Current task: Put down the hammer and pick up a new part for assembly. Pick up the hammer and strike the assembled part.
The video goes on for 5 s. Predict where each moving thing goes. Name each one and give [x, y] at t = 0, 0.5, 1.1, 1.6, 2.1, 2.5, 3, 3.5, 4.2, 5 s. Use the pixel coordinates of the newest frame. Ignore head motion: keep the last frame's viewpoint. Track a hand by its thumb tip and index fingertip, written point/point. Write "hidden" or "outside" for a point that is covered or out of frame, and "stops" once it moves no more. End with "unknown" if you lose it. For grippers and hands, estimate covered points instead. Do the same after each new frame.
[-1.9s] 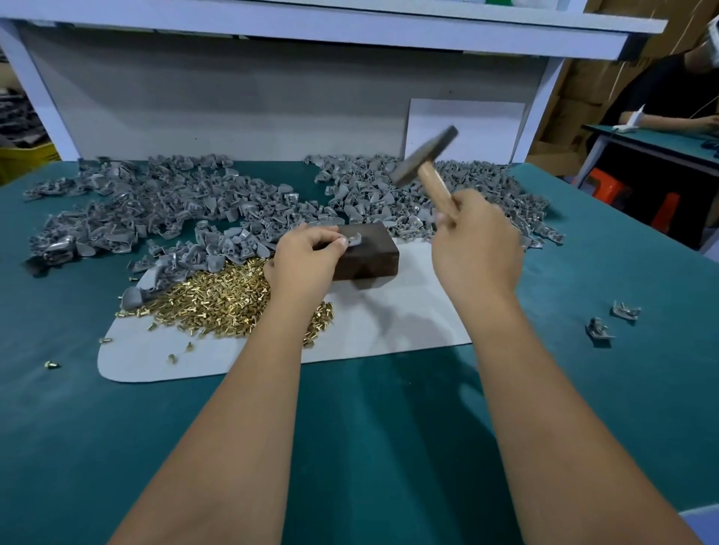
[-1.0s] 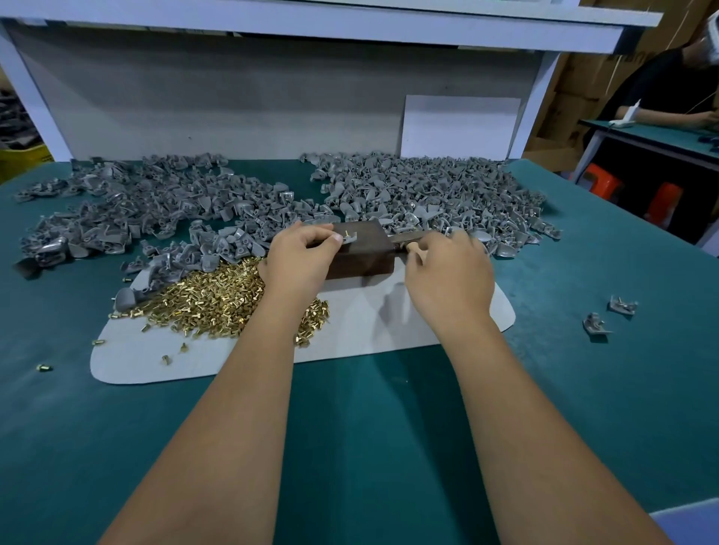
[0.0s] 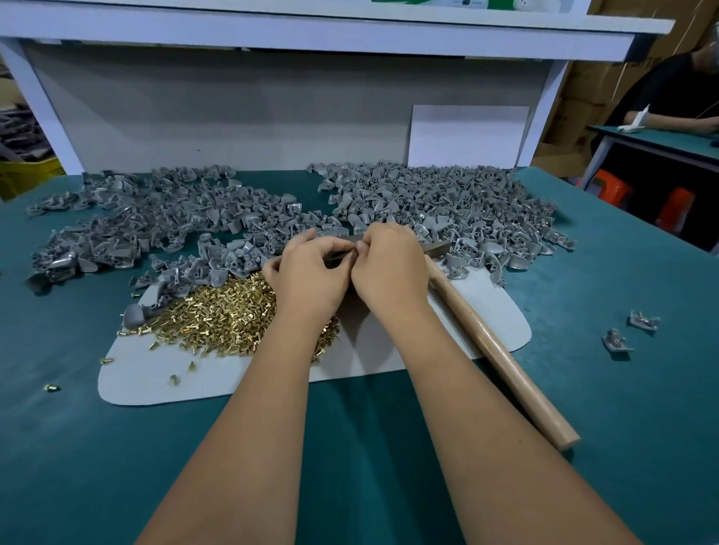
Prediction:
hammer with wooden handle: [486, 339] [486, 339] [486, 339] [486, 339] [477, 321] [492, 288] [480, 277] [479, 264] [484, 276] [471, 313]
left hand: [353, 248]/[357, 242] [353, 247]/[357, 243] [349, 249]/[355, 245] [347, 247]/[354, 250] [352, 249]/[353, 250] [354, 253]/[355, 259] [356, 254]/[359, 263] [356, 252]/[358, 262] [356, 251]/[357, 260] [347, 246]/[355, 252]
right hand: [363, 237]/[366, 241] [366, 242]/[364, 253] [381, 231]/[366, 246] [389, 233]/[368, 232] [446, 290]/[461, 288] [468, 269]/[477, 252] [439, 245]/[416, 196] [440, 241]/[417, 180] [437, 238]/[419, 188] [443, 284]/[438, 276]

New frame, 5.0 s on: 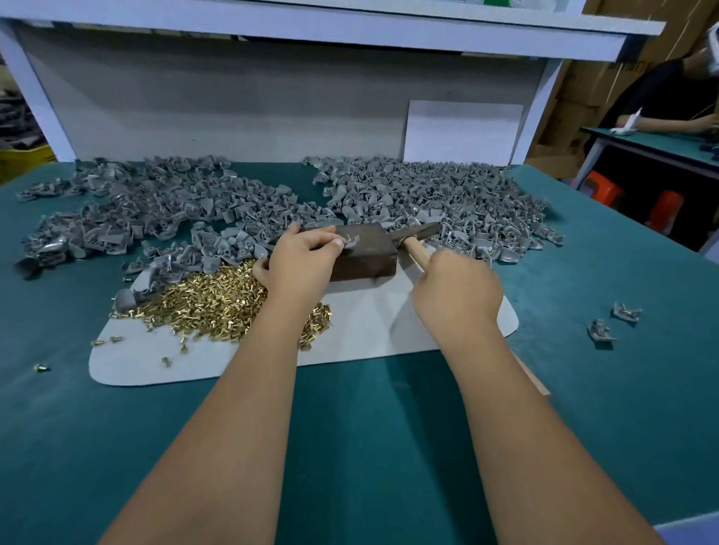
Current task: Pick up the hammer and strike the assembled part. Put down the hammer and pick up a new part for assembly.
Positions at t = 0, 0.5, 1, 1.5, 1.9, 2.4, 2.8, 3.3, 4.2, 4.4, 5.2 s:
hammer with wooden handle: [461, 301] [473, 322] [473, 322] [473, 322] [473, 322] [473, 322] [473, 322] [473, 322] hidden hidden [458, 295]
small grey plastic clip: [351, 240] [354, 245] [380, 231] [378, 228] [379, 232] [384, 239] [385, 245] [371, 228] [366, 214] [356, 232] [364, 241]
left hand: [340, 236]/[348, 242] [345, 237]/[350, 246] [370, 239]/[373, 221] [374, 237]/[376, 217] [382, 245]/[382, 223] [380, 250]/[383, 235] [378, 255]/[385, 242] [357, 224]/[366, 223] [358, 217]/[369, 213] [350, 231]/[359, 229] [351, 233]/[355, 232]
right hand: [434, 274]/[430, 267] [391, 247]/[387, 233] [382, 247]/[379, 221] [388, 241]/[378, 224] [385, 240]/[381, 232] [394, 245]/[383, 241] [391, 250]/[386, 245] [384, 236]/[378, 217] [372, 221]/[365, 212] [360, 229]/[354, 229] [420, 238]/[431, 255]

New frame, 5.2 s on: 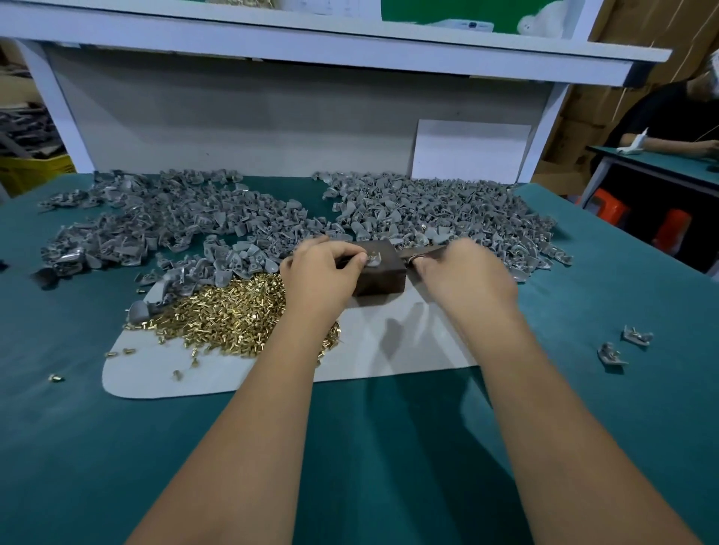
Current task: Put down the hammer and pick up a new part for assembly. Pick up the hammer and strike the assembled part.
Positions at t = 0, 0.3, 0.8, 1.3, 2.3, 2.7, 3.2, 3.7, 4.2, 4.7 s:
hammer with wooden handle: [466, 315] [472, 320] [481, 273] [474, 292] [467, 286] [467, 297] [468, 309] [499, 309] [487, 324] [462, 314]
right hand: [429, 256]/[439, 273] [444, 295]/[450, 279] [426, 242]/[413, 204] [421, 259]/[405, 224] [423, 256]/[408, 202] [422, 268]/[396, 207] [429, 267]/[419, 222] [475, 271]/[477, 263] [460, 294]/[463, 285] [442, 269]/[449, 266]

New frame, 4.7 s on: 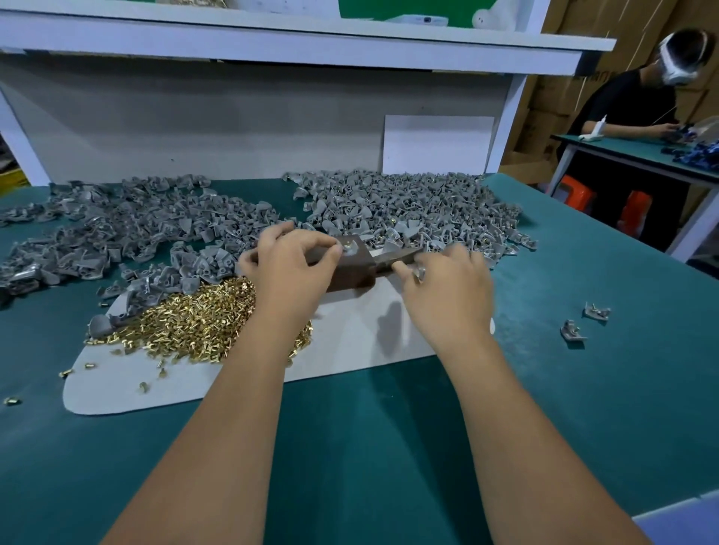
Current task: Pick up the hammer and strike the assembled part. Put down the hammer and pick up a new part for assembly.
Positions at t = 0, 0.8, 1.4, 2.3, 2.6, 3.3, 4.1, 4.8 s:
hammer with wooden handle: [433, 303] [461, 337] stops
small grey plastic clip: [349, 248] [439, 265] [514, 278] stops
small grey plastic clip: hidden hidden hidden hidden hidden [217, 258] [314, 250] [329, 252]
small brass rivet: hidden hidden hidden hidden hidden [297, 269] [314, 254] [328, 240]
left hand: [341, 243]/[343, 244] [341, 238]/[348, 236] [275, 229]/[291, 227] [260, 290]/[284, 280] [264, 279]/[279, 269] [228, 251]/[233, 243] [305, 254]/[311, 251] [330, 249]/[333, 236]
right hand: [409, 261]/[417, 258] [425, 245]/[445, 216] [385, 261]/[385, 271] [280, 310]/[284, 310] [278, 302]/[272, 300] [302, 269]/[292, 267] [366, 240]/[363, 246] [336, 240]/[329, 235]

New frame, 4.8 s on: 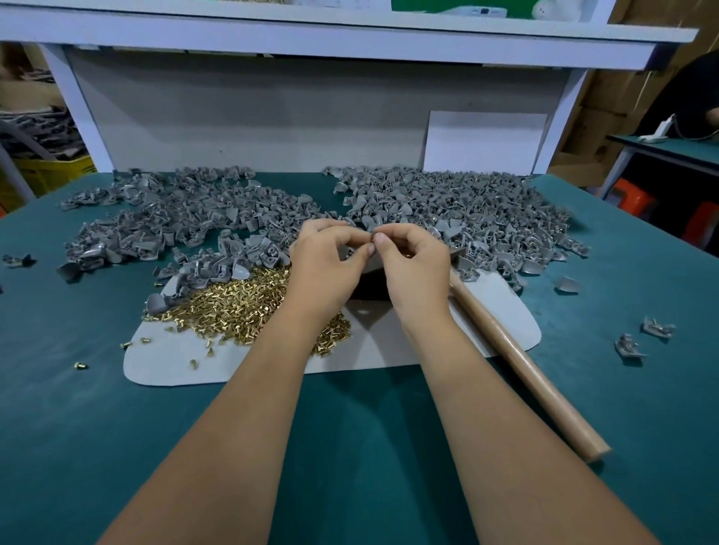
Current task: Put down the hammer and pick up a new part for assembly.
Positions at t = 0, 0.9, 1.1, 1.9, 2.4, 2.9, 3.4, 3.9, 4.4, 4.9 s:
small grey plastic clip: [372, 247] [357, 255] [357, 255] [368, 255] [364, 252] [355, 254] [357, 252] [361, 254] stops
small brass rivet: [372, 235] [388, 231] [385, 232] hidden hidden hidden hidden [364, 236] [378, 241] hidden
left hand: [373, 244]/[378, 231] [264, 235]/[262, 202] [339, 241]/[346, 217] [363, 243]/[365, 238] [357, 242]/[367, 233] [331, 250]/[342, 238] [344, 232]/[346, 239] [356, 229]/[363, 239] [353, 250]/[355, 250] [360, 257]/[365, 254]
right hand: [380, 235]/[374, 230] [396, 236]/[389, 228] [393, 238]/[384, 230] [374, 244]/[370, 226] [386, 238]/[379, 236] [379, 261]/[364, 255] [370, 248]/[365, 241] [365, 243]/[359, 239] [385, 237]/[378, 237] [376, 251]/[371, 254]

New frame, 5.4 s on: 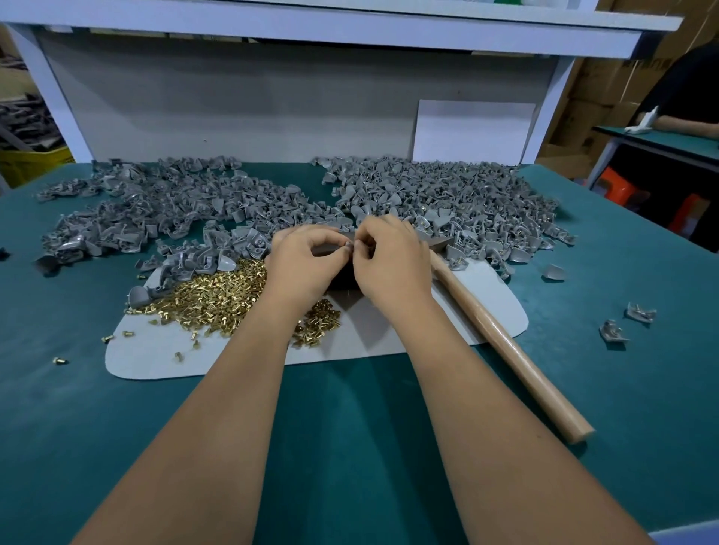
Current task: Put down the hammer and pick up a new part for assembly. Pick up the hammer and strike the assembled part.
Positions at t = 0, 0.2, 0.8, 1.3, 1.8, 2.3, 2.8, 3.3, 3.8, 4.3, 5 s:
hammer with wooden handle: [492, 329] [492, 329] [492, 329] [492, 329] [492, 329] [480, 321] [480, 322] [481, 323] [481, 313] [482, 303] [488, 275]
right hand: [359, 241]/[357, 245] [362, 241]/[356, 245] [371, 230]/[360, 230] [356, 237]/[354, 245] [358, 240]/[354, 247] [439, 285]/[448, 279] [362, 241]/[359, 240] [359, 236]/[358, 243] [397, 217]/[398, 234] [452, 279]/[448, 270] [427, 241]/[408, 189]

